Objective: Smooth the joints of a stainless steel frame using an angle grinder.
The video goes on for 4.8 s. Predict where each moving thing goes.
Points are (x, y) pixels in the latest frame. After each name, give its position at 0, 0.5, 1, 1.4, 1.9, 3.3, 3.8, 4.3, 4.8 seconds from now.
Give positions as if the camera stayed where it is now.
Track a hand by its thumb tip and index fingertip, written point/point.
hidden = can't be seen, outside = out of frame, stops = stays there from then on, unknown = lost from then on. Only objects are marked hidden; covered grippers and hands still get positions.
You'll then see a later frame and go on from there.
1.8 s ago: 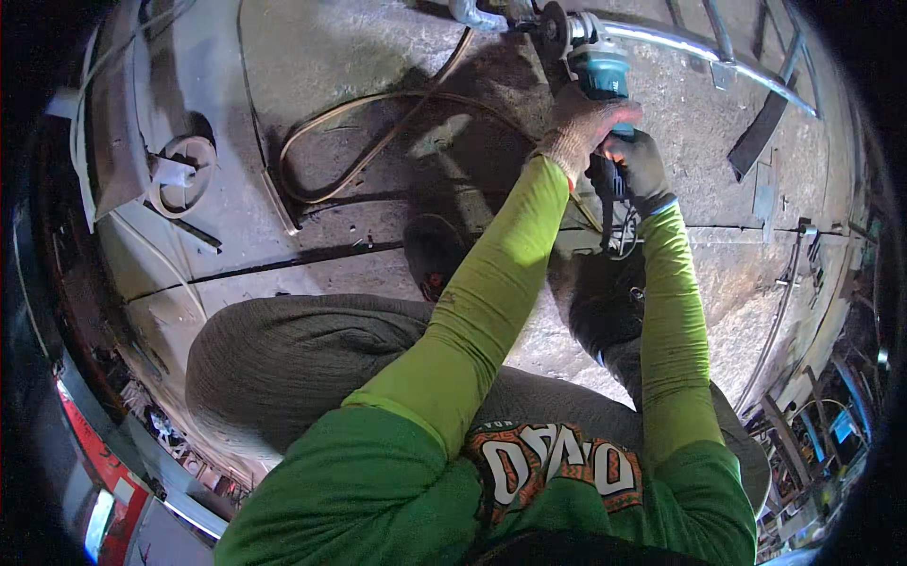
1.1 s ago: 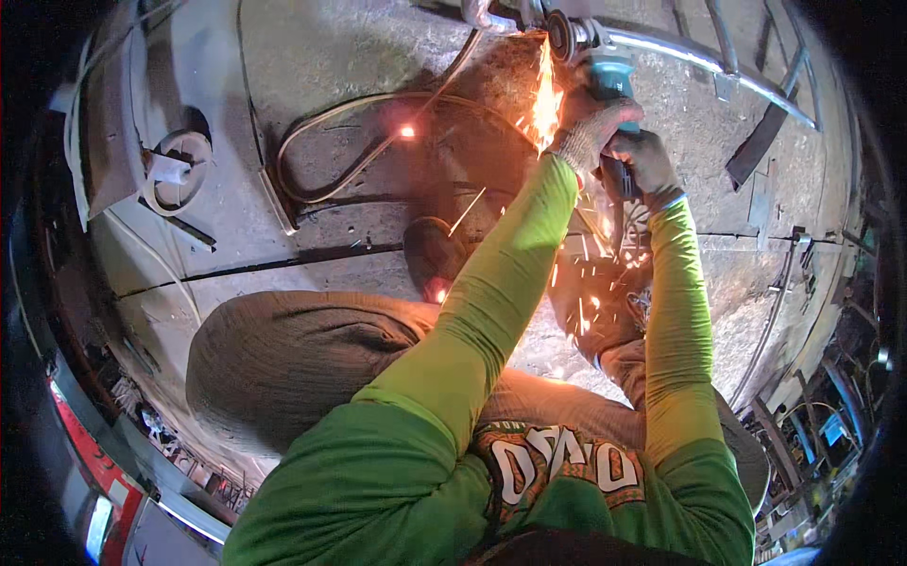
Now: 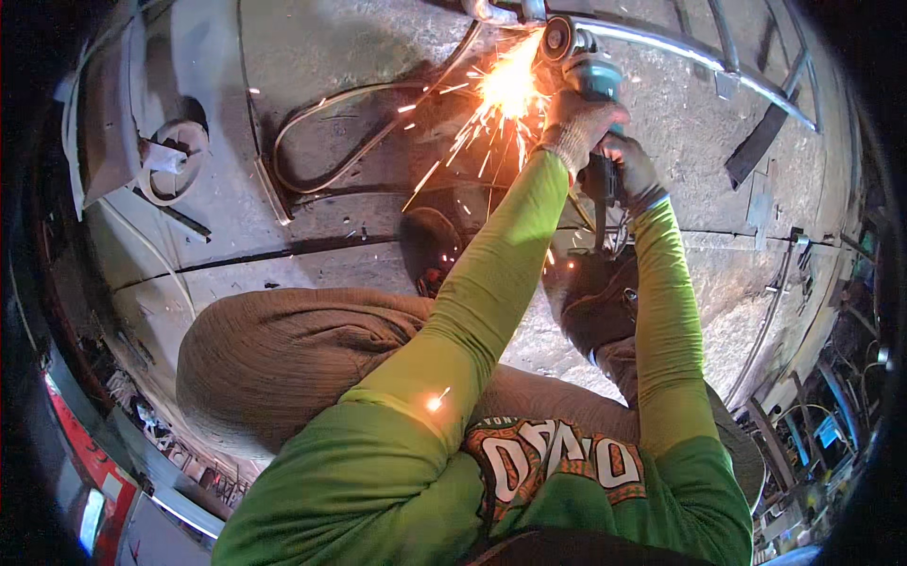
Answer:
teal angle grinder: (598, 85) (608, 79) (600, 61) (606, 64) (542, 74) (481, 83) (473, 79) (480, 81) (488, 80)
left hand: (622, 116)/(616, 115) (632, 109)/(630, 109) (632, 99)/(615, 86) (630, 101)/(631, 98) (548, 91)/(561, 92) (510, 113)/(494, 98) (507, 97)/(490, 90) (511, 101)/(493, 86) (523, 101)/(497, 81)
right hand: (597, 143)/(586, 147) (605, 139)/(598, 146) (594, 128)/(592, 129) (619, 154)/(608, 137) (531, 161)/(536, 135) (494, 159)/(511, 135) (482, 156)/(505, 129) (488, 157)/(502, 120) (484, 149)/(489, 126)

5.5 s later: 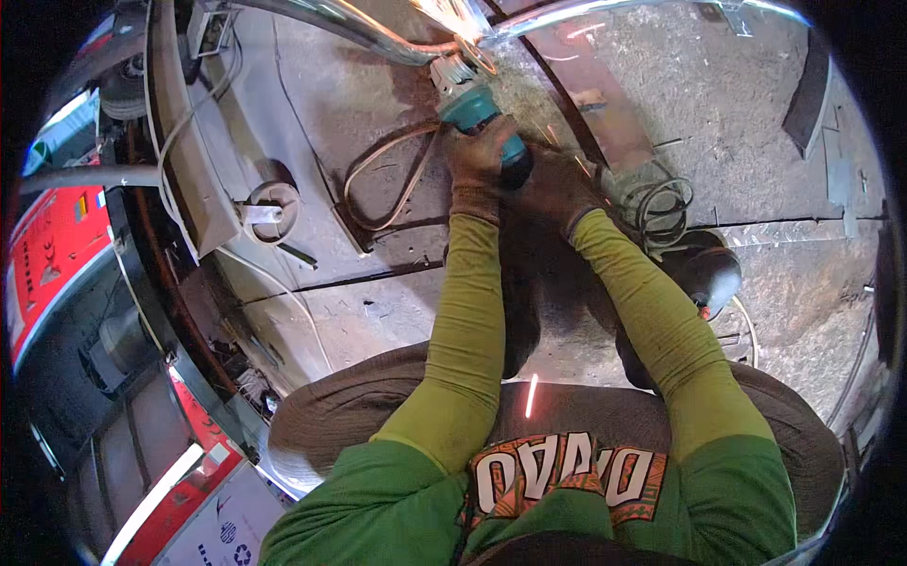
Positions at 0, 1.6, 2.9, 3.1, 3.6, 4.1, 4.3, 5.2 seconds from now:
teal angle grinder: (476, 113) (523, 114) (487, 137) (465, 149) (457, 124) (447, 115) (455, 118) (459, 106)
left hand: (508, 129)/(494, 119) (536, 118)/(542, 118) (461, 200)/(432, 150) (464, 223)/(435, 162) (434, 178)/(423, 137) (434, 162)/(420, 124) (438, 165)/(423, 134) (440, 156)/(431, 112)
right hand: (490, 183)/(505, 145) (558, 180)/(573, 160) (481, 130)/(475, 120) (486, 132)/(476, 131) (455, 108)/(449, 107) (443, 106)/(444, 99) (448, 110)/(443, 107) (448, 97)/(448, 90)

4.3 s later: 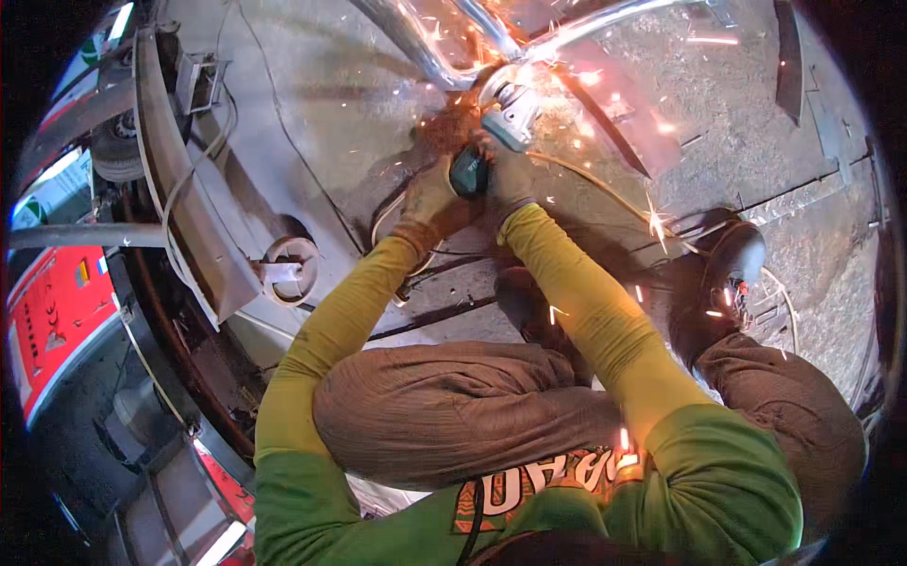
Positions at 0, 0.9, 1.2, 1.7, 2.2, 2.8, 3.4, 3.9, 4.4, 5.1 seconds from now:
left hand: (478, 195)/(457, 165) (482, 185)/(466, 141) (487, 197)/(468, 144) (472, 189)/(459, 164) (484, 177)/(470, 157) (486, 186)/(473, 158) (487, 176)/(474, 157) (495, 183)/(491, 163) (494, 192)/(487, 164) (489, 184)/(480, 166)

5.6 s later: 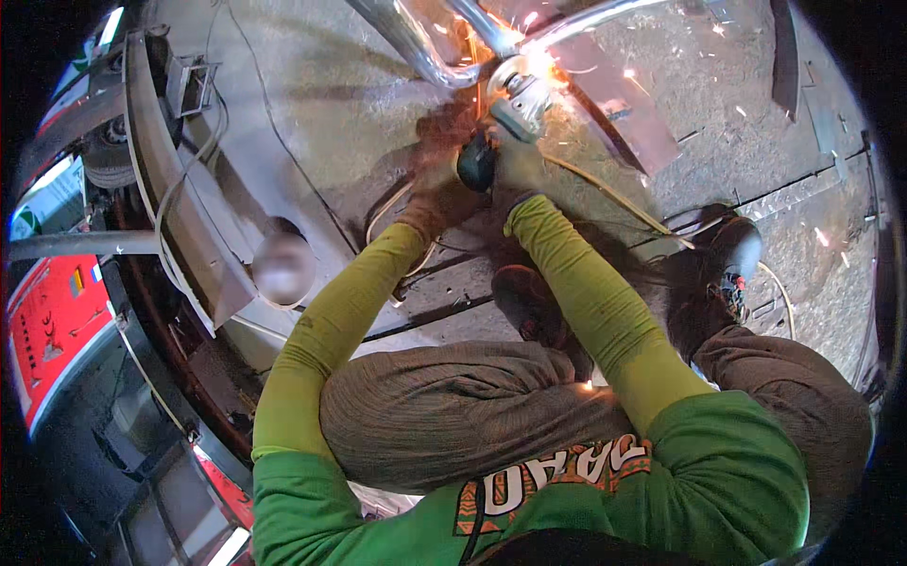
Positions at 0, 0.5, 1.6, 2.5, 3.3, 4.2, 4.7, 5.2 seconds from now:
teal angle grinder: (499, 137) (489, 148) (511, 143) (568, 116) (592, 120) (572, 97) (599, 116) (613, 98)
left hand: (492, 177)/(487, 151) (484, 194)/(472, 170) (521, 206)/(500, 169) (593, 254)/(608, 224) (602, 224)/(588, 199) (597, 188)/(602, 169) (620, 215)/(608, 188) (670, 219)/(635, 196)
right hand: (491, 134)/(486, 124) (483, 143)/(482, 139) (511, 130)/(503, 120) (558, 127)/(554, 119) (576, 127)/(583, 122) (548, 114)/(569, 98) (592, 121)/(583, 119) (616, 107)/(603, 99)

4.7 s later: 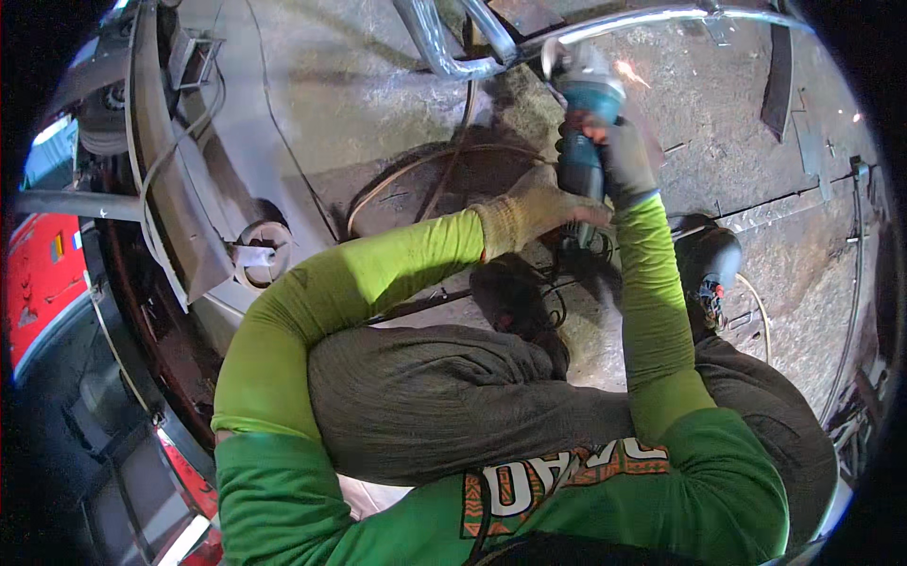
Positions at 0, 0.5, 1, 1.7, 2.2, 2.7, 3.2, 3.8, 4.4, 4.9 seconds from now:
teal angle grinder: (588, 119) (603, 104) (594, 87) (599, 96) (599, 95) (596, 86) (612, 90) (591, 107) (540, 138) (545, 134)
left hand: (602, 213)/(592, 188) (651, 220)/(617, 198) (668, 186)/(643, 181) (667, 197)/(636, 185) (662, 195)/(631, 192) (669, 188)/(652, 175) (643, 201)/(622, 187) (634, 203)/(618, 190) (566, 224)/(553, 217) (556, 212)/(520, 186)
right hand: (581, 124)/(573, 122) (606, 112)/(593, 104) (607, 101)/(584, 95) (609, 109)/(592, 100) (606, 101)/(586, 101) (602, 99)/(588, 101) (604, 85)/(588, 82) (590, 103)/(575, 108) (546, 132)/(528, 135) (552, 118)/(539, 110)

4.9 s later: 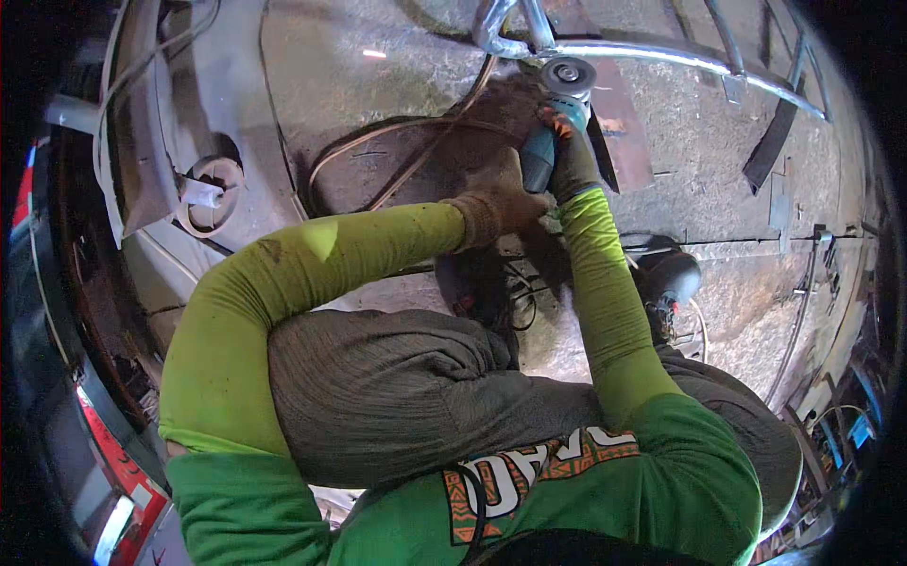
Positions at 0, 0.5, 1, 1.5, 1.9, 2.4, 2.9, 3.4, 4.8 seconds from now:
teal angle grinder: (553, 129) (539, 123) (522, 117) (575, 148) (553, 112) (503, 111) (504, 103) (512, 125) (574, 114)
left hand: (550, 204)/(516, 172) (532, 199)/(503, 169) (514, 189)/(480, 153) (532, 221)/(536, 196) (572, 139)/(577, 129) (539, 152)/(530, 139) (534, 133)/(529, 132) (522, 184)/(527, 168) (608, 157)/(600, 135)
right hand: (559, 116)/(549, 105) (543, 114)/(530, 106) (519, 99)/(511, 96) (591, 150)/(556, 127) (538, 172)/(568, 127) (493, 188)/(525, 155) (492, 174)/(519, 143) (523, 197)/(531, 150) (566, 167)/(579, 144)

